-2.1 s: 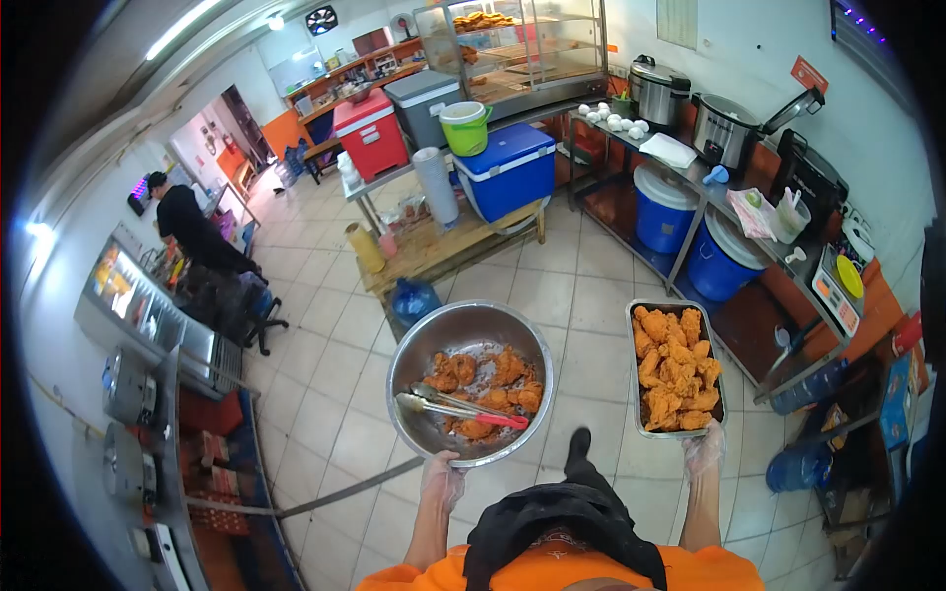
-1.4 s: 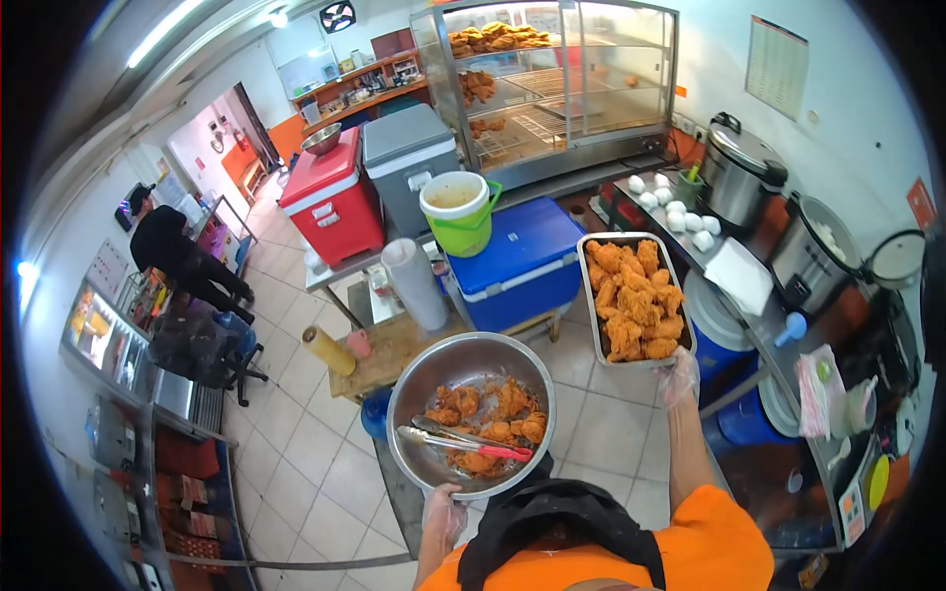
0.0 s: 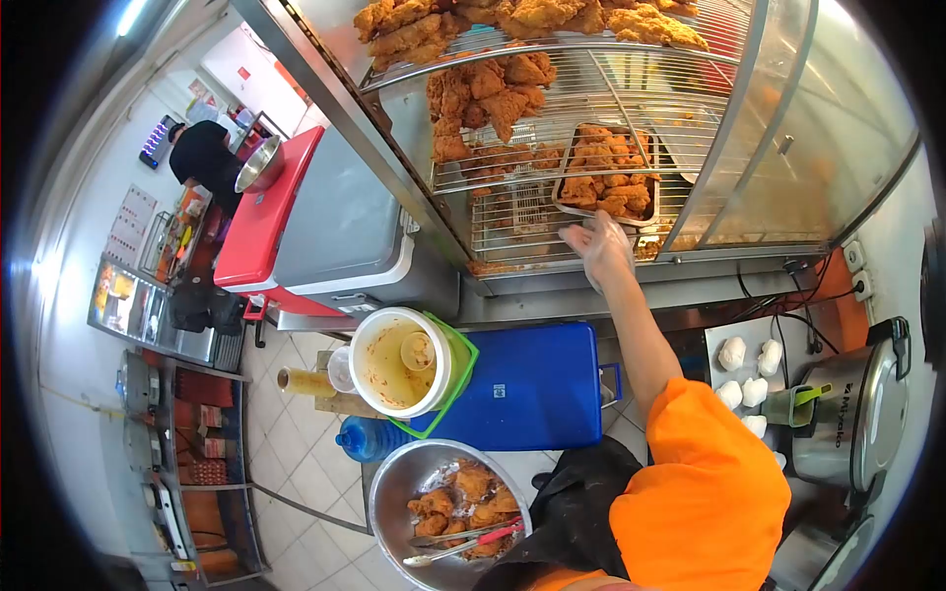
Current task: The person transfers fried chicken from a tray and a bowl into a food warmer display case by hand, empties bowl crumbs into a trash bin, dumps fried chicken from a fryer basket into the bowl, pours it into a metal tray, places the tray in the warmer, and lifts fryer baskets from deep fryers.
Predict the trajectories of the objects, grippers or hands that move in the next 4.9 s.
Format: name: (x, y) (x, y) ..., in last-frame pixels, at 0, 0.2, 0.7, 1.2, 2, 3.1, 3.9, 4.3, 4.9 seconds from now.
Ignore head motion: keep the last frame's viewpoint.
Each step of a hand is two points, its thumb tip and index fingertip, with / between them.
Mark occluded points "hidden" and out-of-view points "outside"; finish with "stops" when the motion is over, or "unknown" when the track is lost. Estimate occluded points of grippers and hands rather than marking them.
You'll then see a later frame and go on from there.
large steel bowl: (448, 517) (470, 507) (511, 475) (528, 446) (551, 371) (551, 369) (556, 365) (547, 368) (547, 370)
metal tray of fried chicken: (608, 174) (607, 167) (620, 133) (614, 122) stops
left hand: (481, 548)/(489, 547) (489, 551)/(497, 551) (497, 548)/(508, 549) (513, 531)/(513, 518) (512, 438)/(515, 439) (510, 434)/(517, 438) (516, 434)/(520, 433) (508, 434)/(515, 435) (508, 439)/(512, 435)
right hand: (607, 215)/(592, 221) (603, 199)/(595, 199) (620, 165)/(621, 165) (612, 166)/(606, 169) (589, 376)/(573, 356) (449, 163)/(450, 93) (475, 155)/(470, 136) (427, 106)/(393, 100) (538, 345)/(541, 327)

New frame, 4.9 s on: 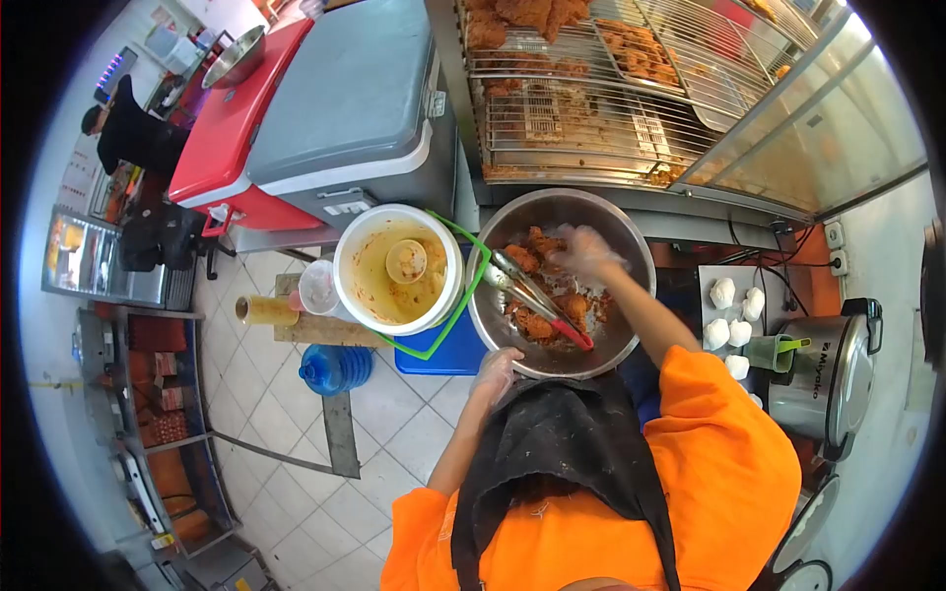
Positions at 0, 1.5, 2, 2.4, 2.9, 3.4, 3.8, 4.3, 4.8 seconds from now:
metal tongs with red handle: (538, 301) (538, 301) (538, 301) (538, 301) (538, 301) (538, 301) (538, 301) (563, 269) (564, 277)
fried chicken piece: hidden (521, 259) (524, 255) (627, 151) hidden hidden hidden hidden hidden
right hand: (557, 256)/(558, 238) (544, 231)/(535, 216) (529, 266)/(513, 242) (649, 147)/(632, 127) outside outside (560, 239)/(559, 225) (576, 275)/(579, 259) (580, 323)/(569, 294)

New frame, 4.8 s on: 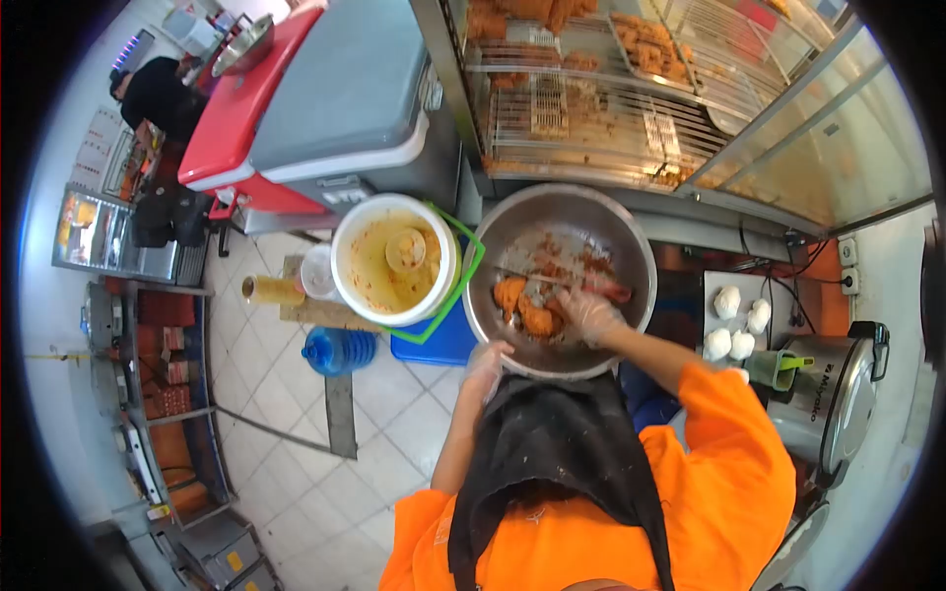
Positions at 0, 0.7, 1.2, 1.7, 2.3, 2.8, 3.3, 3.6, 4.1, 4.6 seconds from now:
fried chicken piece: (563, 306) outside hidden hidden hidden hidden hidden hidden hidden hidden
fried chicken piece: (537, 318) (537, 318) (537, 318) (537, 318) (625, 186) (612, 2) outside stops
right hand: (575, 325)/(567, 295) outside outside (545, 304)/(551, 281) (652, 175)/(610, 161) outside outside outside outside outside

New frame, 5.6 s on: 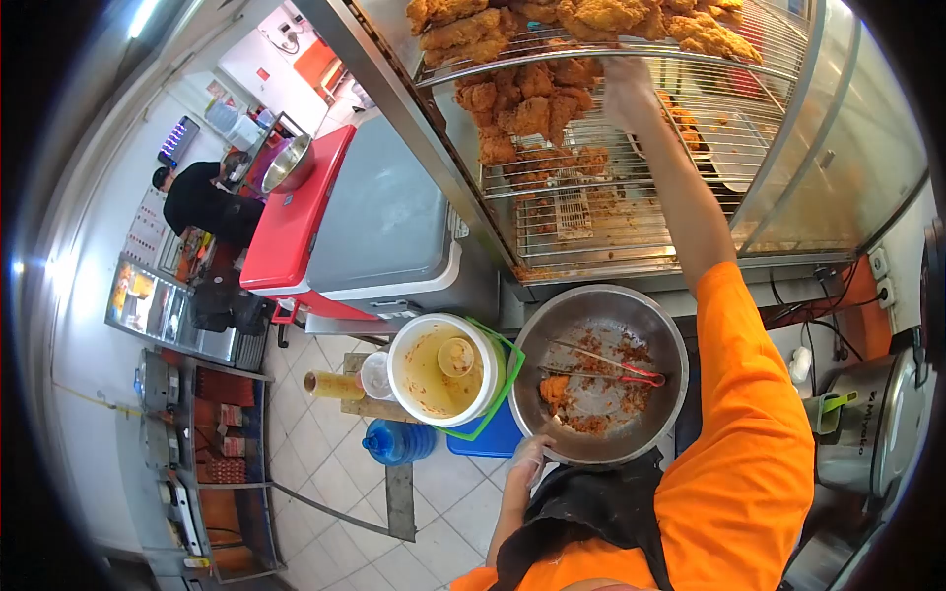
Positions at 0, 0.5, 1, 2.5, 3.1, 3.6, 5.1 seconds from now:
large steel bowl: (599, 375) (598, 376) (598, 376) (598, 376) (598, 377) (600, 378) (505, 511)
sliding glass door: (838, 145) (838, 145) (838, 145) (838, 145) (838, 145) (838, 145) (678, 124)
fried chicken piece: (554, 390) (554, 390) (554, 390) (485, 97) (511, 84) (511, 84) hidden
left hand: (551, 438)/(554, 442) (550, 441)/(554, 444) (549, 442)/(554, 444) (551, 439)/(553, 433) (552, 440)/(553, 438) (564, 449)/(565, 442) (531, 563)/(537, 558)
right hand: (588, 64)/(597, 54) (599, 52)/(607, 49) (633, 123)/(633, 112) (499, 113)/(497, 65) (579, 180)/(573, 140) (741, 314)/(734, 309) (592, 291)/(592, 290)

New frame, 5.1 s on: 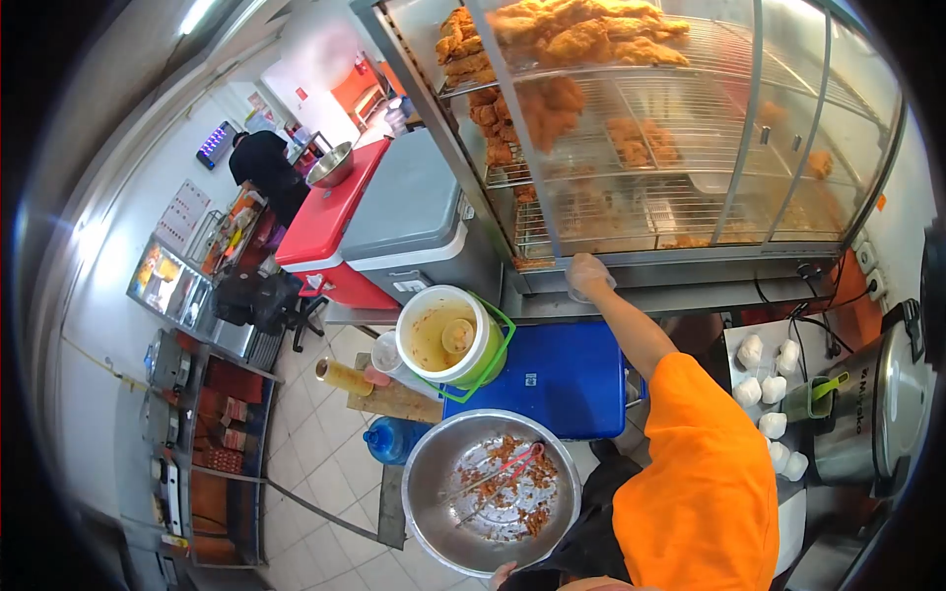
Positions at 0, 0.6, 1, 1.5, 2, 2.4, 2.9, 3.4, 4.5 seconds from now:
large steel bowl: (491, 492) (477, 508) outside outside outside outside outside outside hidden
metal tongs with red handle: (497, 477) (497, 477) (497, 477) outside outside outside outside outside hidden
sliding glass door: (633, 126) (565, 155) hidden hidden hidden hidden hidden hidden hidden
left hand: (512, 548)/(519, 546) (524, 562)/(525, 558) outside outside outside outside outside outside unknown
right hand: (575, 272)/(577, 274) (523, 268)/(535, 284) (397, 590)/(390, 579) outside outside outside outside outside unknown

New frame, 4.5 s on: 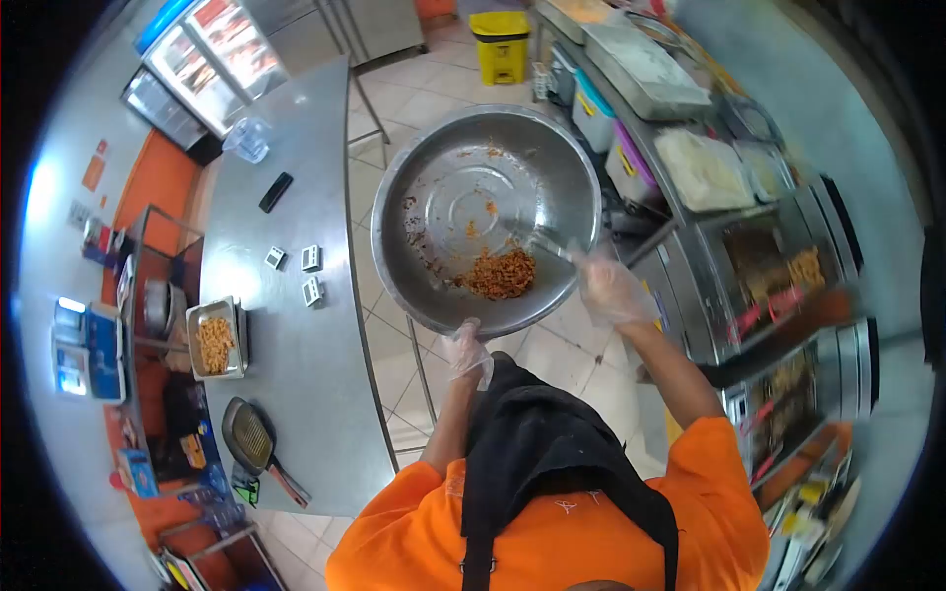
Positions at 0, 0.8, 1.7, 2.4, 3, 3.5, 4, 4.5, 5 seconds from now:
large steel bowl: (486, 222) (484, 43) outside outside outside outside outside outside outside
metal tongs with red handle: (554, 247) (520, 44) outside outside outside outside outside outside outside
left hand: (473, 323)/(471, 317) (468, 81)/(468, 82) outside/(442, 2) outside outside outside outside outside outside
right hand: (587, 278)/(577, 257) (534, 40)/(528, 41) outside outside outside outside outside outside outside

